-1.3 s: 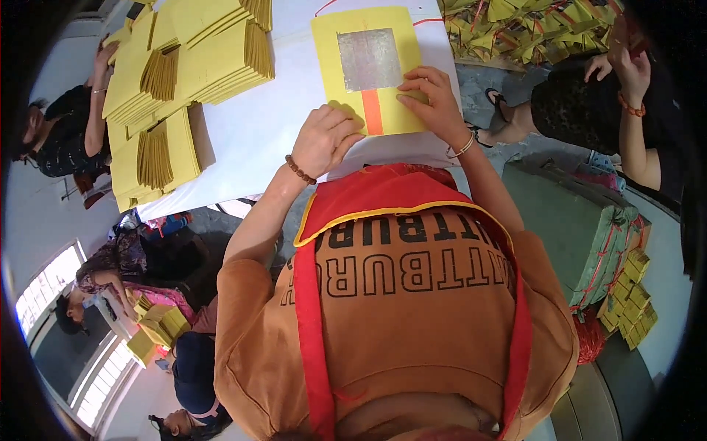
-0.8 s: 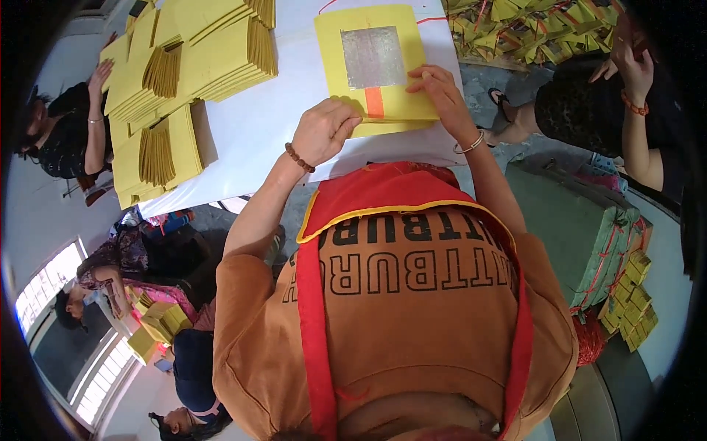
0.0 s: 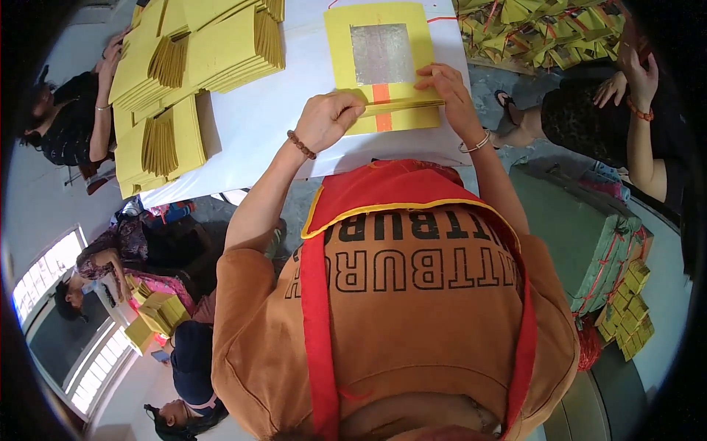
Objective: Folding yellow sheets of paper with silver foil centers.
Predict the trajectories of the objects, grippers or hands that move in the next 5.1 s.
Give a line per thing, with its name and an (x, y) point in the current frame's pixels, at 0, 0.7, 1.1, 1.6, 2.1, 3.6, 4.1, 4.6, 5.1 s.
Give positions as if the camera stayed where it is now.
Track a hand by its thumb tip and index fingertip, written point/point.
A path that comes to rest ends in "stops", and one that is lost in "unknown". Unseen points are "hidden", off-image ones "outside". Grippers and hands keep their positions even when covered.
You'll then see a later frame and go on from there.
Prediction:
yellow paper sheet with silver foil center: (381, 62) (384, 57) (392, 93) (390, 97) (386, 71) (385, 68) (382, 68) (385, 70) (271, 110)
left hand: (360, 107)/(355, 106) (346, 98)/(358, 75) (346, 121)/(364, 102) (355, 137)/(362, 118) (349, 83)/(348, 91) (382, 86)/(382, 50) (387, 106)/(374, 57) (391, 104)/(397, 73) (270, 126)/(271, 100)
right hand: (436, 77)/(418, 87) (420, 99)/(420, 85) (431, 116)/(423, 95) (421, 132)/(416, 116) (419, 82)/(425, 70) (378, 90)/(382, 52) (385, 91)/(388, 55) (417, 66)/(412, 41) (439, 54)/(435, 36)

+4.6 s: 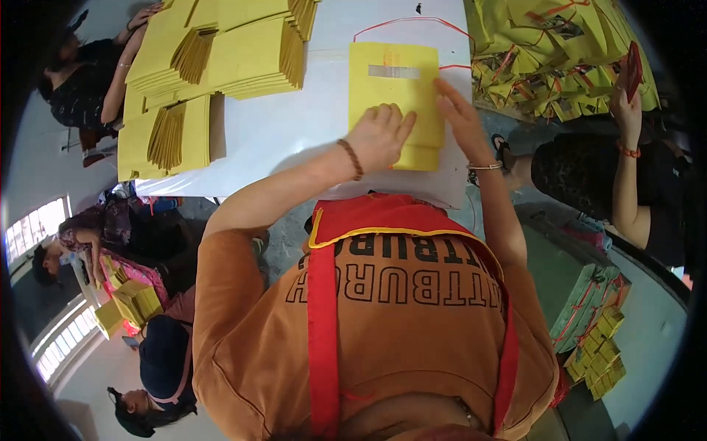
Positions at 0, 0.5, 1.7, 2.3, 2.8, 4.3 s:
yellow paper sheet with silver foil center: (398, 110) (283, 129) (263, 123) stops
yellow paper sheet with silver foil center: (394, 64) (394, 64) (394, 64) (394, 64) (396, 101) (395, 103)
left hand: (396, 142)/(408, 113) (279, 142)/(285, 118) (285, 129)/(269, 119) (361, 147)/(361, 130) (377, 150)/(378, 144) (372, 129)/(371, 134)
right hand: (428, 111)/(428, 85) (449, 103)/(449, 84) (425, 111)/(429, 87) unknown

